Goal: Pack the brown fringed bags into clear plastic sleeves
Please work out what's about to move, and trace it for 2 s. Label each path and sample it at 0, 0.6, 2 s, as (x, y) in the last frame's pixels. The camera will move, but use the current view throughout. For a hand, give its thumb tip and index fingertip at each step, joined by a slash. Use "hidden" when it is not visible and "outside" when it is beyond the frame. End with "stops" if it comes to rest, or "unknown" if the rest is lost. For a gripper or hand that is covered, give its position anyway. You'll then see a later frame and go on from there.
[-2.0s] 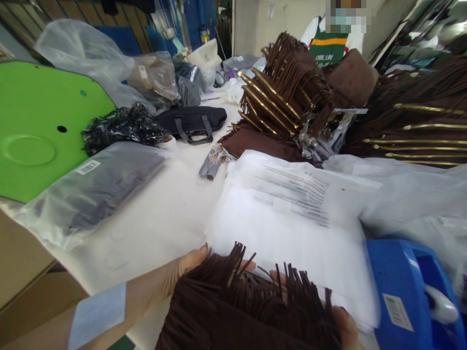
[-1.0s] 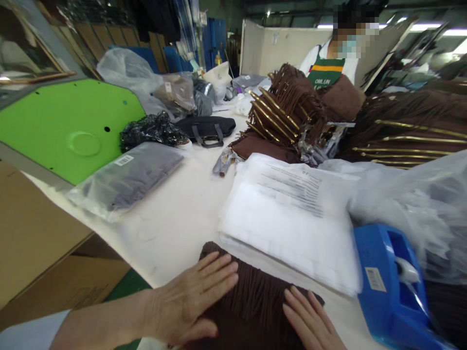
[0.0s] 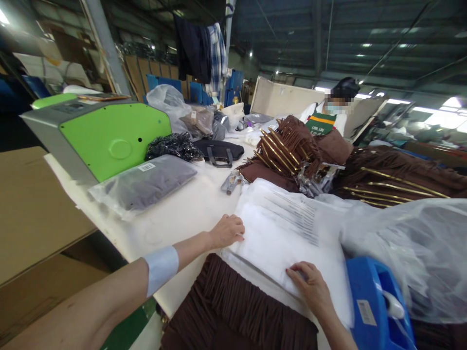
left hand: (242, 240)/(241, 235) (248, 246)/(250, 233) (270, 241)/(265, 235)
right hand: (290, 269)/(291, 272) (278, 257)/(282, 255) (300, 259)/(295, 257)

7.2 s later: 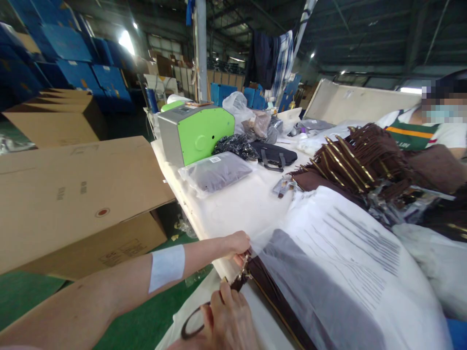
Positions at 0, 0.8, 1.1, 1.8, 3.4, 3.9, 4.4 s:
brown fringed bag: (306, 297) (306, 295) (311, 295) (314, 296) (301, 292) (313, 314) (327, 326)
clear plastic sleeve with printed text: (337, 268) (334, 266) (335, 265) (337, 266) (322, 269) (335, 281) (342, 286)

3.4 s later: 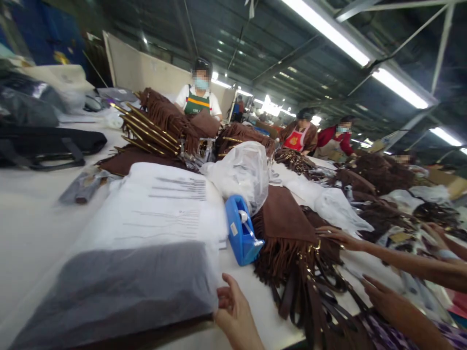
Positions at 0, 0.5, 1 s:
brown fringed bag: (128, 295) (149, 297) (143, 304)
clear plastic sleeve with printed text: (146, 248) (161, 246) (150, 253)
right hand: (212, 310)/(219, 278) (215, 288)/(218, 284) unknown

